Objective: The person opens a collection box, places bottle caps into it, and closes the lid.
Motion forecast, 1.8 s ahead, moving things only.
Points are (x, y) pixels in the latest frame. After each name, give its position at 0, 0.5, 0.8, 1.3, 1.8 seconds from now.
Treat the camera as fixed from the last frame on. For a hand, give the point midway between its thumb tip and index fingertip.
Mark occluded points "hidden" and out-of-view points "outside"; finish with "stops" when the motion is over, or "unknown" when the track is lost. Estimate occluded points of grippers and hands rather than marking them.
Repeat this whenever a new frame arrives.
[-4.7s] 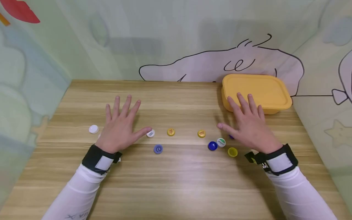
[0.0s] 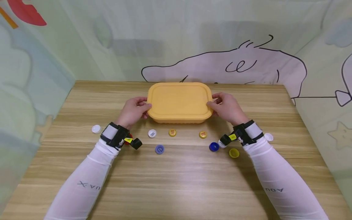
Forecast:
yellow plastic lid: (180, 101) (180, 100) (179, 99) (178, 97) (182, 92)
right hand: (213, 101) (213, 99) (212, 97) (211, 96) (217, 88)

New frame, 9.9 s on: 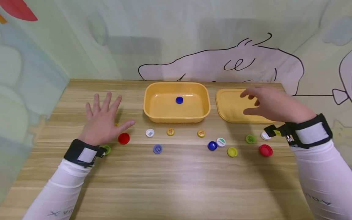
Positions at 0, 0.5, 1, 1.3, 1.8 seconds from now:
white bottle cap: (265, 136) (265, 136) (266, 131) (263, 119) (229, 95)
right hand: (245, 107) (262, 130) (263, 132) (259, 122) (227, 99)

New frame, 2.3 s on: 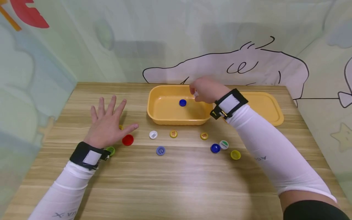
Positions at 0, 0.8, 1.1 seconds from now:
white bottle cap: (196, 94) (192, 101) (193, 101)

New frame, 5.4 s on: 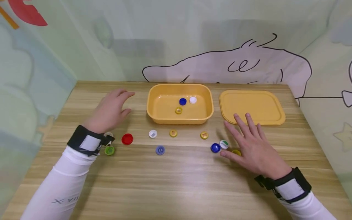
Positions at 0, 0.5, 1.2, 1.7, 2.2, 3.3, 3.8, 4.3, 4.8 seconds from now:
white bottle cap: hidden hidden (98, 127) (106, 108) (148, 90) (171, 102) stops
left hand: (137, 102) (110, 119) (106, 127) (114, 109) (155, 92) (171, 93) (138, 100) (119, 127) (115, 137)

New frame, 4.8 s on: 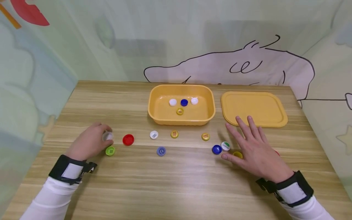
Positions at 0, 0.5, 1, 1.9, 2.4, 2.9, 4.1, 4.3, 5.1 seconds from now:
translucent white bottle cap: (108, 136) (112, 118) (149, 102) (166, 111) stops
light green bottle cap: hidden hidden hidden hidden hidden (257, 143) (250, 127) (239, 113) (194, 103)
left hand: (116, 137) (121, 119) (157, 104) (173, 104) (157, 103) (133, 116) (130, 122) (130, 122) unknown
right hand: (228, 140) (229, 140) (229, 140) (229, 140) (239, 135) (260, 142) (247, 131) (236, 118) (195, 106)

